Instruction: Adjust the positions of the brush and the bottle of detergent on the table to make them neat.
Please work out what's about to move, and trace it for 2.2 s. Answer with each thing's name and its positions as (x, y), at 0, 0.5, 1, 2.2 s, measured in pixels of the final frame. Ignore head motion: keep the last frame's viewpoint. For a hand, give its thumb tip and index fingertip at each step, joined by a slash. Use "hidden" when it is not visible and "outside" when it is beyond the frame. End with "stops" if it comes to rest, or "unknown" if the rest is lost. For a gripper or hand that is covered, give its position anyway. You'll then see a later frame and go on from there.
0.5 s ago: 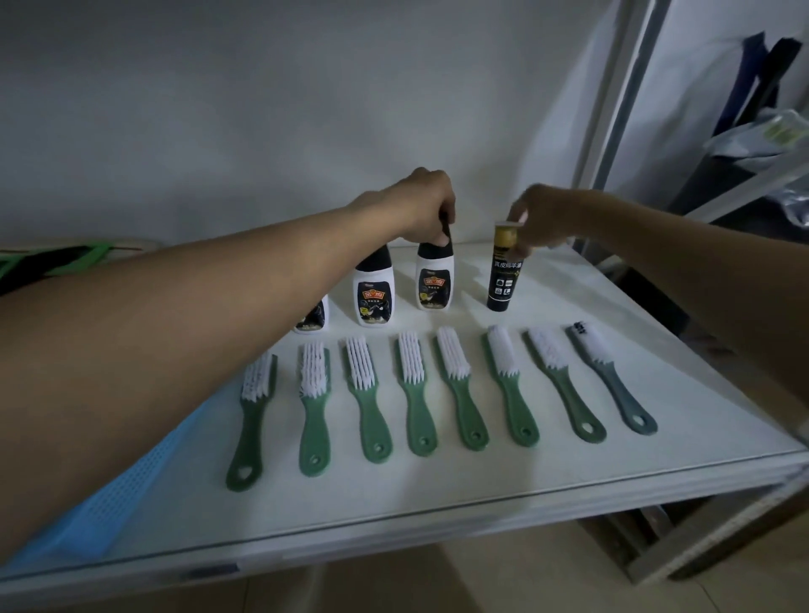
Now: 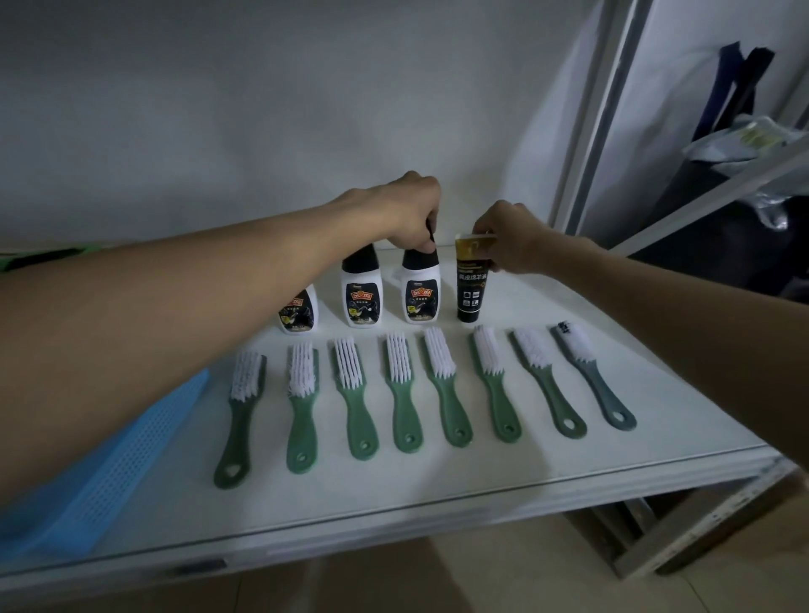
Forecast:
blue plastic basket: (82, 474) (82, 474) (82, 474) outside
left hand: (434, 244)/(432, 227) (434, 241)/(431, 219) (450, 239)/(428, 201) outside
right hand: (477, 248)/(478, 244) (477, 246)/(472, 240) (484, 275)/(482, 210) (134, 423)/(158, 401)

